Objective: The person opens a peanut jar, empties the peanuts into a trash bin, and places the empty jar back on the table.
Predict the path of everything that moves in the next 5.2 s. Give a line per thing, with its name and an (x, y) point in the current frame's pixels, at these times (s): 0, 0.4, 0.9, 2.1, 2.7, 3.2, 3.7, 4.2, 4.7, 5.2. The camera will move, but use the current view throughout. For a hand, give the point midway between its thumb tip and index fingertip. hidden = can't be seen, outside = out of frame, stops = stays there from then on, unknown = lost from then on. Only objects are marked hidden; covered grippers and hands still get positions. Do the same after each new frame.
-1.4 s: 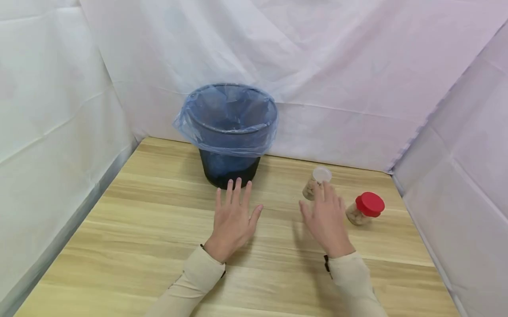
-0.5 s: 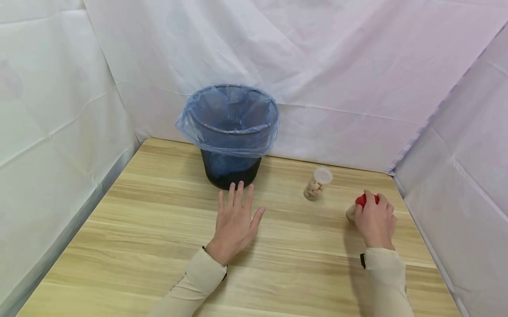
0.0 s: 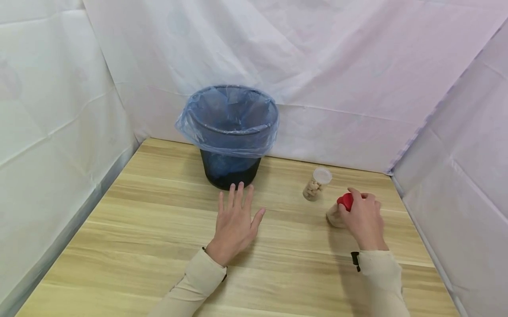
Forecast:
wide clear peanut jar: (336, 216) (311, 212) (278, 213) (260, 207) stops
red jar lid: (347, 203) (324, 200) (294, 204) (277, 205) stops
left hand: (256, 199) (262, 202) (269, 210) (262, 208) stops
right hand: (347, 198) (322, 197) (291, 200) (276, 201) (277, 202) (275, 204) (277, 203) (276, 207) (278, 203) (275, 208)

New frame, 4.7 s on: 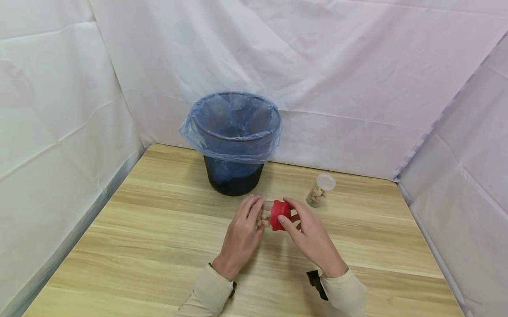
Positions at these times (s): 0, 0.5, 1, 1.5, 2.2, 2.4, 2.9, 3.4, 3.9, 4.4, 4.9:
wide clear peanut jar: (264, 213) (262, 213) (262, 215) (262, 213) (262, 213) (261, 212) (247, 206) (229, 200) (216, 198) (188, 182) (169, 156)
red jar lid: (280, 215) (278, 215) (279, 216) (280, 215) (283, 215) (285, 213) (321, 211) (331, 230) (329, 235) (333, 237) (333, 237)
left hand: (264, 213) (262, 213) (262, 214) (263, 213) (260, 212) (258, 212) (243, 206) (226, 203) (213, 201) (184, 184) (167, 158)
right hand: (280, 209) (277, 213) (278, 212) (278, 213) (279, 216) (282, 214) (320, 209) (330, 229) (327, 233) (324, 207) (307, 157)

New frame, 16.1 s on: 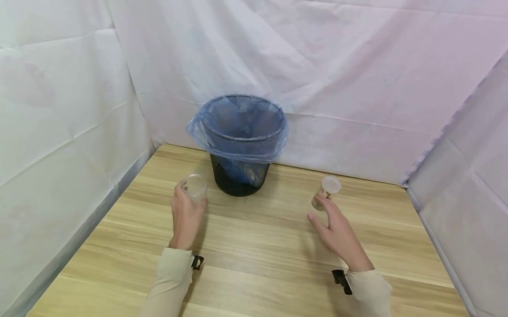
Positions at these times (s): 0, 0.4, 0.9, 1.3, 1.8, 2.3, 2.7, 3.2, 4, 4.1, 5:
wide clear peanut jar: (194, 191) (194, 198) stops
narrow clear peanut jar: (322, 196) (322, 196) (322, 196) (322, 196) (321, 199) (317, 202) (304, 211) (279, 206) (261, 208) stops
translucent white jar lid: (331, 184) (331, 184) (331, 184) (331, 184) (330, 185) (326, 189) (316, 195) (294, 197) (278, 201) stops
left hand: (192, 191) (192, 200) (189, 199) (199, 185) (239, 189) (248, 199) (251, 200) (264, 205) (264, 206) (263, 206) (260, 205)
right hand: (313, 205) (321, 206) (329, 201) (337, 192) (328, 181) (323, 187) (310, 191) (287, 196) (274, 199) (274, 200) (273, 204)

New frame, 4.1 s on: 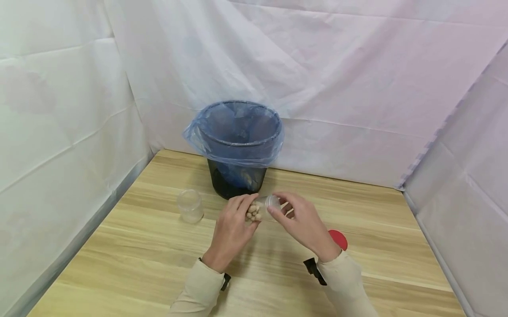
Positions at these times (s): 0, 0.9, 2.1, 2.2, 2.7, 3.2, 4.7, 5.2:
right hand: (270, 203) (268, 207) (269, 212) (269, 214) (272, 204) (271, 213) (271, 203) (268, 210)

